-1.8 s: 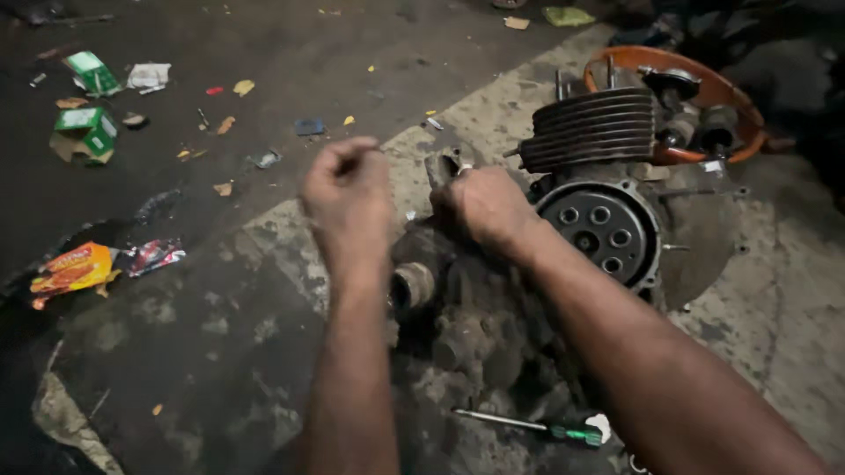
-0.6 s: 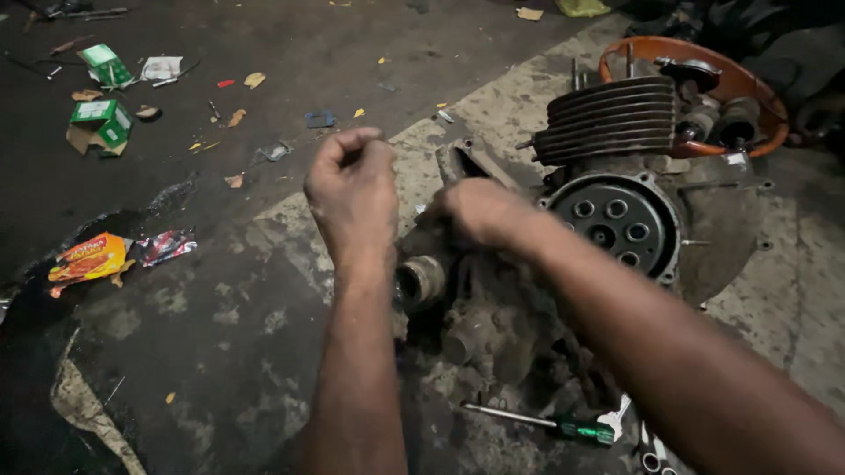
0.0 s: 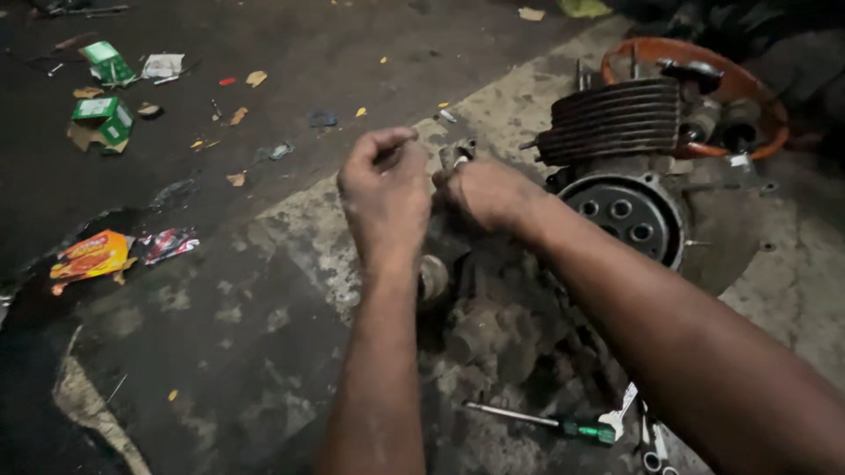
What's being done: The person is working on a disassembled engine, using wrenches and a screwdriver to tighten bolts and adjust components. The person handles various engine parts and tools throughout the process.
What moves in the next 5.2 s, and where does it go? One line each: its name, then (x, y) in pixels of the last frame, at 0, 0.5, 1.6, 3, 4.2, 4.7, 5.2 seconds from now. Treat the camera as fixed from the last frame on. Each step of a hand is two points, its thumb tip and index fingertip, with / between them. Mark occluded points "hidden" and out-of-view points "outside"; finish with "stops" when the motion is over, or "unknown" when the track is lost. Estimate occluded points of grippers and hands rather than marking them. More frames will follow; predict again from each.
flat metal scraper blade: hidden (462, 248) (436, 246) (565, 320) (534, 276) (557, 281) (536, 274)
left hand: (403, 144)/(402, 136) (415, 144)/(415, 138) (414, 147)/(415, 144) (444, 163)/(445, 156) (455, 169)/(455, 165) (447, 160)/(447, 163) (459, 163)/(457, 163)
right hand: (456, 209)/(445, 208) (488, 236)/(470, 230) (461, 222)/(454, 223) (578, 358)/(569, 323) (548, 299)/(546, 273) (573, 296)/(570, 273) (563, 291)/(551, 266)

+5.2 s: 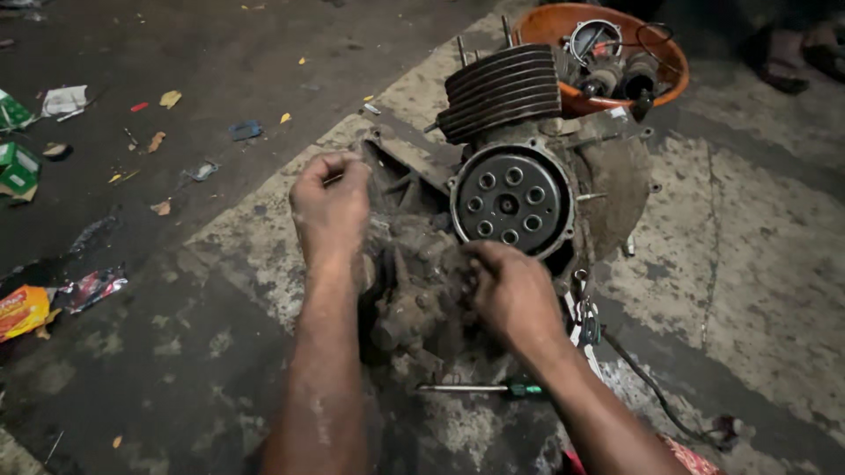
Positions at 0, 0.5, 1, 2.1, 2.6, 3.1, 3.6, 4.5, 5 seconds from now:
flat metal scraper blade: (457, 257) (471, 259) (464, 262) (446, 260) (459, 247) (451, 234) (437, 231) hidden hidden
left hand: (359, 162)/(360, 162) (356, 165)/(357, 163) (351, 165)/(353, 162) (344, 158)/(346, 159) (338, 156)/(342, 158) (333, 155)/(336, 155) (322, 145)/(328, 144) (280, 125)/(299, 120) (281, 130)/(296, 124)
right hand: (484, 269)/(471, 246) (487, 273)/(479, 247) (483, 273)/(478, 255) (462, 264)/(457, 252) (475, 257)/(465, 244) (475, 243)/(465, 224) (452, 231)/(444, 225) (432, 238)/(415, 229) (425, 272)/(430, 272)

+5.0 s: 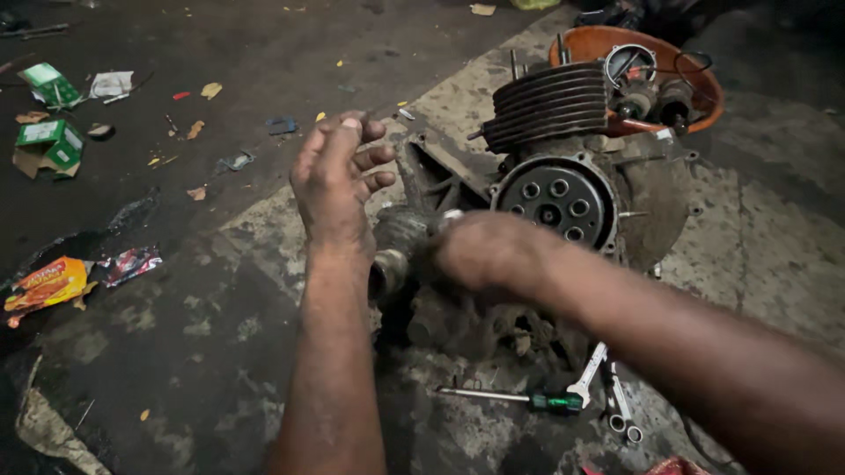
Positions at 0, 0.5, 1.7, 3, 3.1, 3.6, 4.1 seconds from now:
right hand: (462, 270)/(466, 270) (507, 293)/(481, 268) (519, 291)/(484, 263) (449, 234)/(427, 230) (456, 229)/(440, 229) (464, 217)/(446, 212) (442, 241)/(429, 238)

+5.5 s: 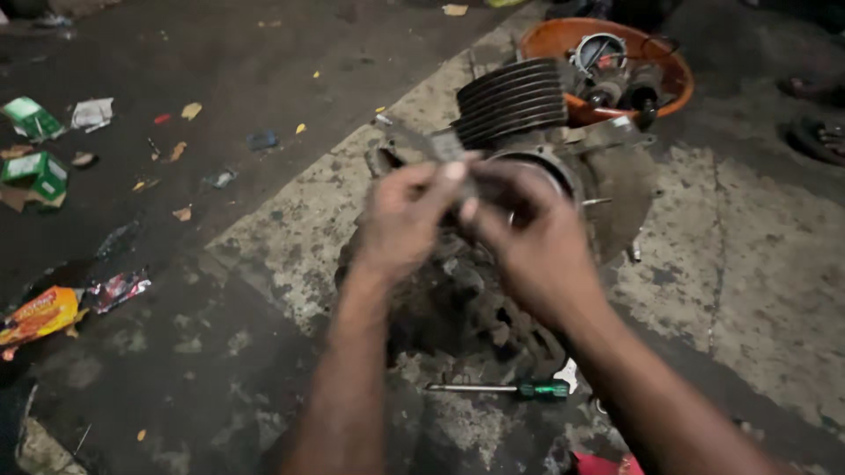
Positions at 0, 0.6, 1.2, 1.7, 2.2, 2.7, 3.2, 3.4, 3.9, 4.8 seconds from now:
flat metal scraper blade: (442, 148) (438, 242) (398, 203) (424, 220) (416, 197) (397, 207) (356, 201) (369, 216) (406, 194) (369, 223)
left hand: (454, 163)/(474, 169) (432, 236)/(434, 222) (400, 212)/(403, 204) (416, 218)/(417, 209) (414, 216)/(413, 207) (381, 216)/(376, 203) (354, 210)/(351, 202) (369, 215)/(358, 209) (386, 212)/(385, 202) (363, 225)/(353, 221)
right hand: (473, 211)/(478, 181) (585, 454)/(564, 432) (580, 458)/(564, 429) (569, 443)/(551, 416) (573, 446)/(553, 418) (561, 438)/(548, 412) (564, 448)/(552, 415) (562, 447)/(545, 416) (564, 447)/(538, 414) (575, 452)/(549, 414)

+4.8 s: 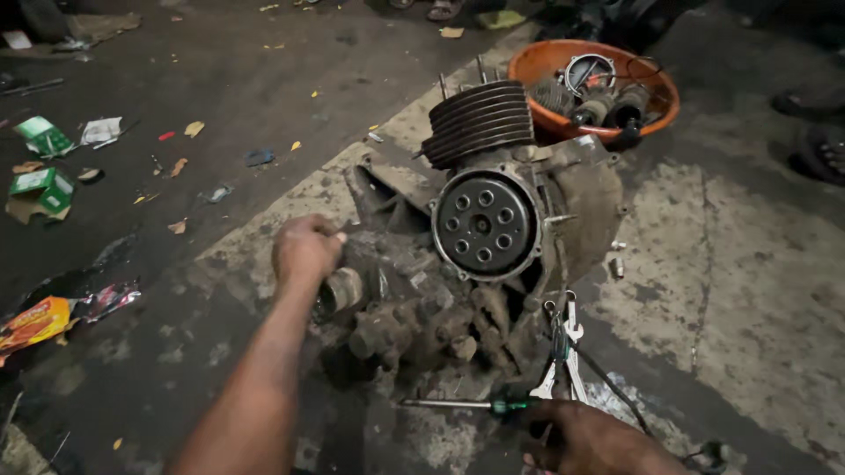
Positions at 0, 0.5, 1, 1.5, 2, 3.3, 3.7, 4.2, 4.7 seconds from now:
flat metal scraper blade: (351, 234) (357, 236) (382, 246) (358, 224) (402, 226) (457, 303) (462, 298) (443, 297) (459, 294)
left hand: (345, 235)/(335, 231) (347, 235)/(330, 233) (363, 240)/(353, 234) (355, 225)/(334, 218) (392, 228)/(389, 231) (405, 251)/(391, 248) (404, 252)/(390, 253) (401, 247)/(388, 247) (401, 249)/(387, 246)
right hand: (545, 466)/(523, 427) (537, 450)/(526, 428) (544, 467)/(504, 430) (500, 450)/(490, 423) (418, 253)/(421, 218) (470, 345)/(463, 301) (488, 336)/(477, 299) (457, 302)/(451, 289) (472, 305)/(471, 289)

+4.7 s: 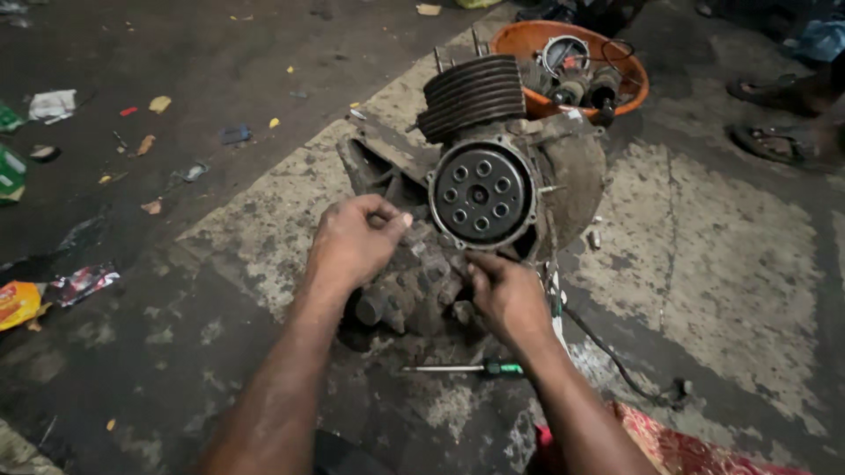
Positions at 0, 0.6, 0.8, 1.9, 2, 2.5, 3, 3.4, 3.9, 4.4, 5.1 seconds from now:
flat metal scraper blade: (459, 265) (438, 252) (452, 249) (441, 236) (437, 239) (452, 248) (474, 267) (482, 283) (477, 270) (478, 279) (476, 282)
left hand: (407, 221)/(392, 219) (400, 221)/(385, 219) (405, 218)/(390, 219) (410, 222)/(397, 220) (412, 223)/(398, 222) (412, 219)/(399, 218) (409, 216)/(395, 215) (408, 218)/(390, 217) (414, 219)/(399, 218) (428, 233)/(412, 230) (420, 226)/(404, 225)
right hand: (473, 274)/(470, 260) (446, 262)/(442, 243) (455, 255)/(449, 234) (467, 251)/(444, 233) (461, 254)/(442, 235) (490, 279)/(467, 249) (489, 299)/(480, 259) (494, 305)/(483, 284) (502, 295)/(484, 257) (485, 298)/(480, 270) (491, 309)/(501, 287)

